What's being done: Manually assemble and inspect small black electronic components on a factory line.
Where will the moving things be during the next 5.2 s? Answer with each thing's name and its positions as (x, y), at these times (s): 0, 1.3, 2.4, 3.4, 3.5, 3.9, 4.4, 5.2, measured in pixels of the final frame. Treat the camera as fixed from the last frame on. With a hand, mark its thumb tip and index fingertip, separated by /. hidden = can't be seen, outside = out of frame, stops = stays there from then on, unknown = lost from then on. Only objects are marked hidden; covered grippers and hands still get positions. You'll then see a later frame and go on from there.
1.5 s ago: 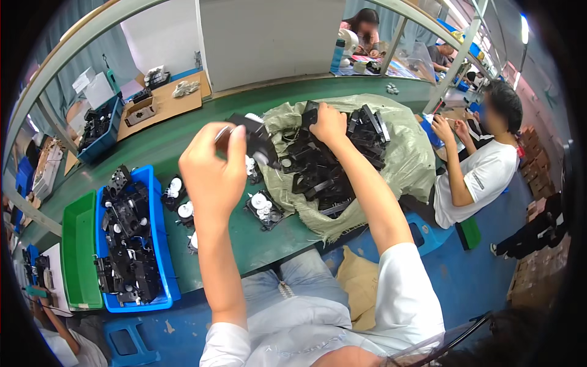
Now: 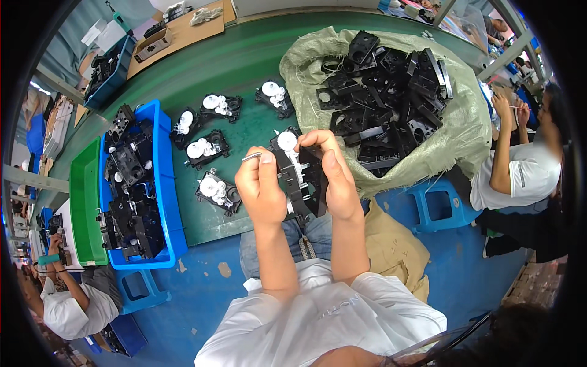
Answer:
black gearbox base with white gears and metal crank: (290, 174) (302, 154) (288, 155) (103, 184) (102, 185) hidden hidden hidden
black plastic gearbox cover: (316, 178) (315, 157) (295, 166) (101, 181) (100, 182) (100, 189) stops
black gearbox base with white gears and metal crank: hidden hidden hidden hidden hidden hidden (286, 48) (270, 55)
left hand: (268, 157)/(276, 169) (315, 180)/(306, 150) (296, 189)/(284, 158) (109, 196)/(102, 201) (106, 196)/(100, 201) (154, 132)/(152, 129) (247, 93)/(255, 88) (263, 73)/(262, 78)
right hand: (331, 150)/(301, 142) (340, 144)/(333, 122) (319, 135)/(295, 135) (317, 151)/(308, 144) (327, 147)/(318, 140) (344, 141)/(336, 134) (394, 155)/(388, 148) (392, 151)/(385, 145)

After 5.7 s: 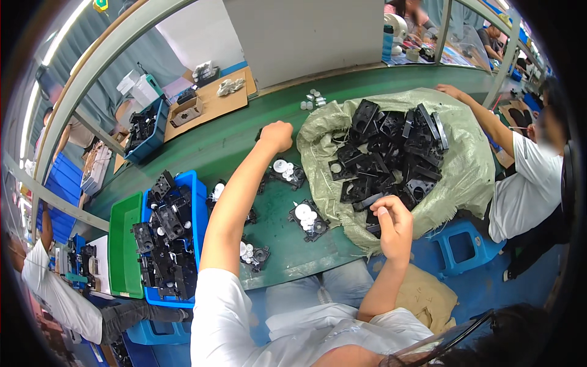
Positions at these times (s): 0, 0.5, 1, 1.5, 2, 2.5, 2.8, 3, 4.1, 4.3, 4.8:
black gearbox base with white gears and metal crank: (264, 136) (258, 137) (288, 143) (350, 208) (314, 246) (267, 261) (264, 259) (269, 257) (290, 251) (292, 251) (299, 251)
black plastic gearbox cover: hidden hidden hidden (428, 136) (425, 176) (357, 220) (339, 224) (331, 232) (308, 247) stops
left hand: (280, 141)/(278, 142) (257, 118)/(253, 121) (286, 115)/(282, 123) (348, 173)/(338, 177) (273, 210)/(290, 218) (225, 240)/(241, 242) (224, 242)/(239, 245) (230, 237)/(245, 240) (260, 224)/(270, 228) (265, 223)/(274, 228) (274, 222)/(285, 228)
right hand: (379, 213)/(374, 209) (407, 214)/(404, 210) (423, 147)/(430, 144) (427, 131)/(430, 130) (440, 171)/(417, 159) (366, 210)/(343, 193) (355, 207)/(334, 188) (347, 215)/(328, 196) (310, 231)/(298, 215) (310, 230)/(300, 215) (311, 238)/(299, 217)

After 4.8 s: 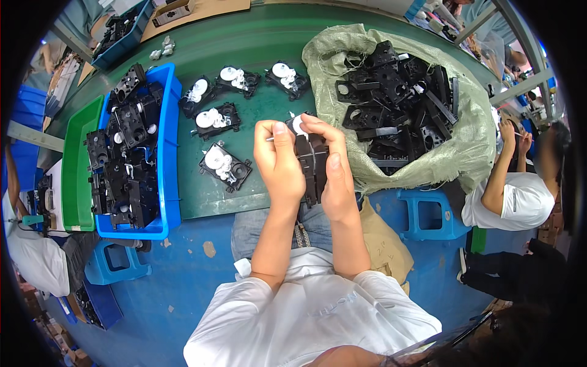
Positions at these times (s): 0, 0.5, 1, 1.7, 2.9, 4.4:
black gearbox base with white gears and metal crank: (305, 169) (324, 174) (350, 164) (224, 145) hidden hidden
black plastic gearbox cover: (318, 168) (336, 178) (355, 175) (228, 151) hidden hidden
black gearbox base with white gears and metal crank: (287, 79) (287, 79) (287, 79) (287, 79) (287, 79) (315, 16)
left hand: (276, 127)/(286, 138) (298, 138)/(312, 138) (339, 190)/(342, 157) (232, 177)/(217, 156) (235, 84)/(230, 79) (276, 19)/(277, 17)
right hand: (326, 155)/(310, 126) (345, 152)/(322, 139) (388, 149)/(356, 145) (297, 112)/(260, 103) (402, 145)/(375, 154) (373, 55)/(361, 53)

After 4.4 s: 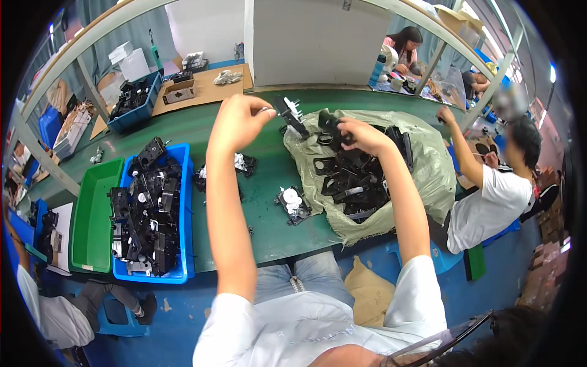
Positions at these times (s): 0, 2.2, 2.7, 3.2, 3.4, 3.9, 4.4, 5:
black gearbox base with white gears and metal crank: (292, 117) (297, 189) (345, 195) (337, 198) (328, 197) (293, 194) (316, 219) (309, 218)
black plastic gearbox cover: (338, 131) (307, 189) hidden hidden hidden (306, 199) (328, 225) (319, 225)
black gearbox base with white gears and metal crank: hidden (230, 137) (205, 140) (276, 159) (272, 169) (277, 168) stops
left hand: (266, 118)/(267, 116) (281, 159)/(283, 167) (205, 153)/(203, 132) (286, 160)/(268, 147) (280, 162)/(264, 146) (300, 221)/(283, 191) (304, 236)/(302, 211) (298, 233)/(294, 215)
right hand: (337, 134)/(329, 133) (304, 182)/(294, 167) (363, 202)/(338, 180) (352, 200)/(334, 179) (332, 200)/(335, 177) (330, 204)/(320, 172) (344, 203)/(323, 195) (329, 195)/(314, 193)

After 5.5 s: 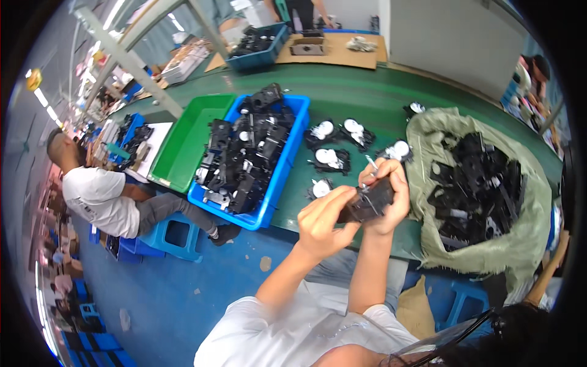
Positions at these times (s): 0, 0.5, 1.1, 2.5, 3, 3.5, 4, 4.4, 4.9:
black plastic gearbox cover: (374, 207) (295, 168) (223, 135) stops
black gearbox base with white gears and metal crank: (415, 110) (415, 110) (384, 103) (367, 215) (369, 209) (375, 212) (379, 214) (385, 214) (402, 198)
black plastic gearbox cover: hidden hidden (474, 178) (459, 222) (396, 212) (394, 217) (393, 217) (397, 217) (411, 206)
left hand: (352, 208)/(348, 189) (231, 119)/(219, 121) (367, 113)/(362, 107) (347, 191)/(349, 193) (355, 189)/(358, 196) (361, 188)/(365, 197) (365, 189)/(369, 197) (374, 189)/(376, 198) (407, 220)/(401, 174)
right hand: (391, 171)/(374, 166) (417, 189)/(410, 183) (481, 195)/(484, 188) (472, 231)/(465, 198) (398, 219)/(390, 193) (399, 221)/(390, 194) (400, 221)/(390, 196) (403, 219)/(396, 195) (427, 211)/(424, 182)

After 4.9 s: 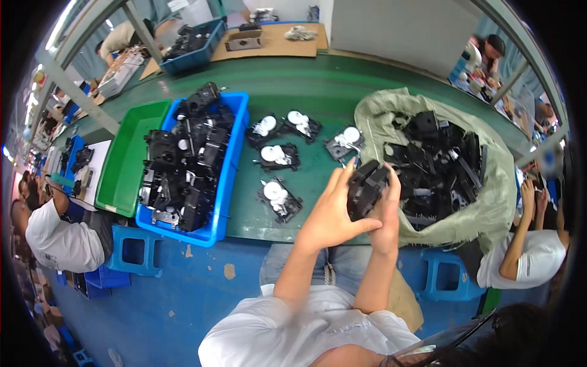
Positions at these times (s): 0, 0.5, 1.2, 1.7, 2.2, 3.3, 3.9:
black gearbox base with white gears and metal crank: (345, 142) (345, 142) (345, 142) (345, 142) (345, 142) (345, 142) (338, 114)
black gearbox base with white gears and metal crank: (362, 187) (377, 204) (354, 193) (147, 222) (154, 221) hidden hidden
black plastic gearbox cover: (371, 193) (381, 214) (359, 201) (149, 228) (156, 225) hidden hidden
black plastic gearbox cover: hidden hidden hidden hidden hidden (419, 179) (403, 177)
left hand: (370, 207)/(357, 161) (368, 219)/(371, 193) (332, 215)/(336, 187) (143, 242)/(141, 221) (153, 243)/(148, 218) (348, 126)/(338, 121) (340, 87)/(339, 90)
right hand: (391, 196)/(381, 166) (401, 197)/(388, 190) (384, 178)/(368, 182) (296, 195)/(281, 188) (356, 193)/(350, 189) (434, 212)/(431, 207) (410, 178)/(415, 165)

